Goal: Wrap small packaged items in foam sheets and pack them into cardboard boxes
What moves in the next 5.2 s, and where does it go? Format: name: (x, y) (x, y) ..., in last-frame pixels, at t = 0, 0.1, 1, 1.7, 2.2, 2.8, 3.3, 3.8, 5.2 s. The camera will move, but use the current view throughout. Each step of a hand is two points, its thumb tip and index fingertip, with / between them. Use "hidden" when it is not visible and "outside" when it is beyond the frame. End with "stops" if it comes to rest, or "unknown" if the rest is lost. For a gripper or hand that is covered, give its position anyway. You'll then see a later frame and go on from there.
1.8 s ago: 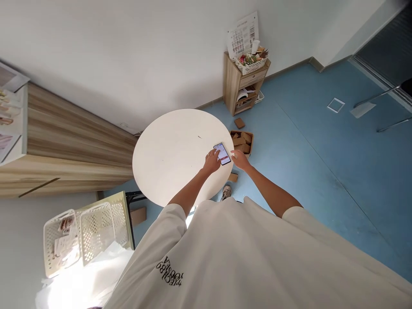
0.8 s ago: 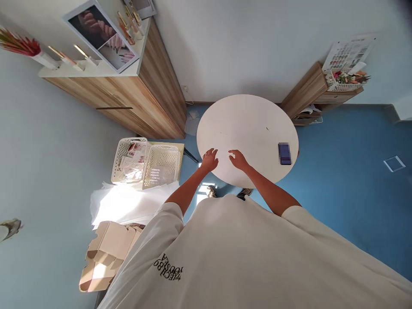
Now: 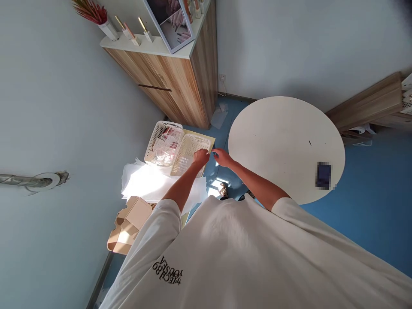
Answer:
clear plastic case: hidden hidden hidden hidden (207, 128) (269, 159) (282, 171) (281, 172) (285, 167)
white basket of clear cases: (191, 153) (192, 153) (198, 144) stops
left hand: (208, 155)/(208, 155) (209, 156)/(209, 156) (200, 143)/(203, 141) (195, 148)/(196, 147) (207, 130)/(208, 127) (268, 161)/(271, 159) (280, 178)/(283, 174) (274, 174)/(276, 168) (281, 168)/(278, 164)
right hand: (214, 156)/(210, 152) (214, 155)/(209, 151) (213, 153)/(207, 148) (211, 153)/(208, 146) (224, 151)/(220, 145) (275, 163)/(274, 156) (288, 174)/(284, 166) (290, 178)/(285, 171) (291, 171)/(291, 175)

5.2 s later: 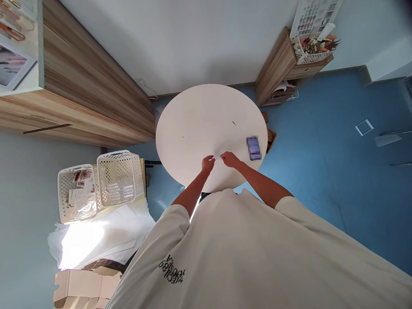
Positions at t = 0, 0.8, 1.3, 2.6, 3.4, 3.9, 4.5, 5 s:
left hand: (215, 160)/(214, 156) (214, 159)/(215, 155) (215, 158)/(215, 155) (210, 169)/(209, 161) (214, 169)/(214, 160) (209, 178)/(208, 168) (177, 171)/(176, 164) (123, 182)/(123, 174)
right hand: (224, 159)/(224, 164) (223, 161)/(221, 164) (225, 160)/(221, 162) (224, 162)/(220, 156) (222, 165)/(218, 157) (225, 168)/(221, 159) (195, 164)/(189, 160) (146, 178)/(139, 173)

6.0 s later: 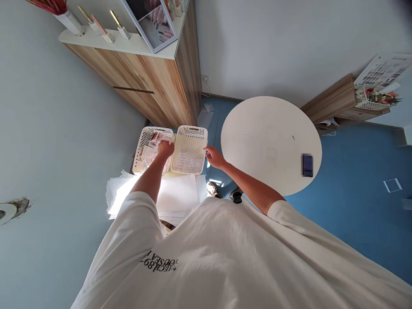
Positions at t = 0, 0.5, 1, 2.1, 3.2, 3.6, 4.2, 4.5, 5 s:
card of press-on nails: hidden (155, 139) (193, 129) (278, 158) (272, 162) stops
left hand: (172, 143)/(170, 144) (168, 144)/(168, 138) (190, 135)/(193, 128) (270, 159)/(270, 161) (265, 167)/(263, 162) (264, 161)/(262, 154) (268, 157)/(266, 151) (270, 155)/(267, 148) (268, 160)/(267, 153)
right hand: (206, 154)/(201, 150) (206, 155)/(201, 150) (213, 154)/(208, 148) (278, 163)/(275, 157) (274, 165)/(271, 163) (278, 162)/(274, 159) (276, 159)/(274, 153) (277, 157)/(277, 150) (275, 163)/(276, 154)

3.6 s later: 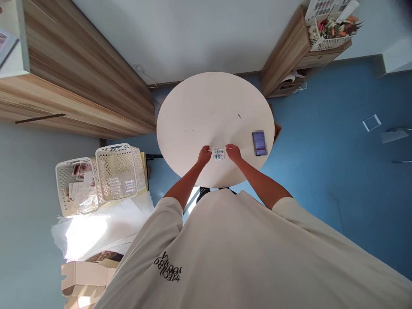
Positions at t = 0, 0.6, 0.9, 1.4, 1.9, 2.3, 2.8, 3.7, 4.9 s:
left hand: (211, 154)/(210, 147) (214, 149)/(213, 141) (214, 147)/(212, 139) (212, 154)/(213, 145) (212, 161)/(214, 151) (212, 168)/(215, 154) (213, 168)/(215, 154) (196, 180)/(198, 172) (147, 206)/(151, 197)
right hand: (228, 150)/(225, 147) (224, 149)/(223, 141) (222, 148)/(224, 137) (222, 154)/(223, 142) (225, 161)/(223, 150) (226, 166)/(222, 153) (226, 167)/(222, 152) (220, 173)/(215, 165) (177, 207)/(172, 199)

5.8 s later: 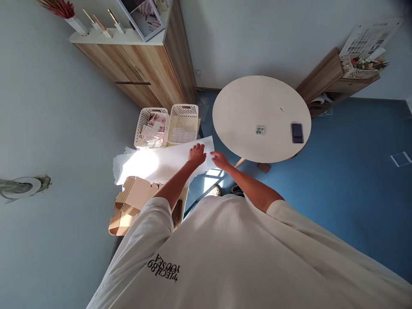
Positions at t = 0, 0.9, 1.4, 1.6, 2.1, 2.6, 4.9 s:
white foam sheet: (175, 160) (174, 161) (175, 162) (175, 162) (175, 163) (174, 165) (255, 126)
left hand: (203, 153)/(205, 148) (204, 155)/(202, 150) (201, 157)/(201, 149) (199, 157)/(199, 150) (196, 158)/(197, 151) (193, 163)/(195, 155) (251, 138)/(251, 131)
right hand: (213, 159)/(209, 154) (208, 156)/(208, 154) (212, 155)/(212, 148) (208, 152)/(206, 146) (201, 151)/(202, 146) (202, 160)/(203, 155) (256, 134)/(255, 130)

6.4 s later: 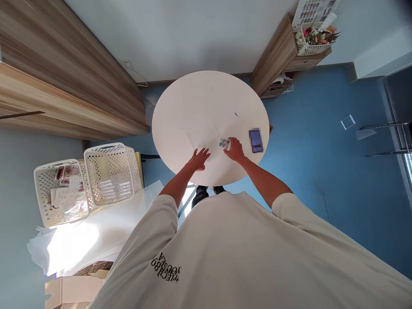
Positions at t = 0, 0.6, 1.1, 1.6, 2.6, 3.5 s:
clear plastic case: (225, 144) (210, 149) (210, 150) (213, 152) (213, 149) hidden
card of press-on nails: (225, 144) (210, 149) (210, 150) (213, 152) (213, 149) hidden
left hand: (203, 166)/(211, 155) (199, 165)/(202, 155) (202, 162)/(205, 152) (212, 157)/(210, 145) (206, 152)/(207, 150) (211, 155)/(216, 148)
right hand: (226, 150)/(228, 139) (215, 154)/(212, 144) (222, 159)/(218, 160) (223, 163)/(220, 164) (220, 154)/(220, 150) (222, 147)/(223, 150)

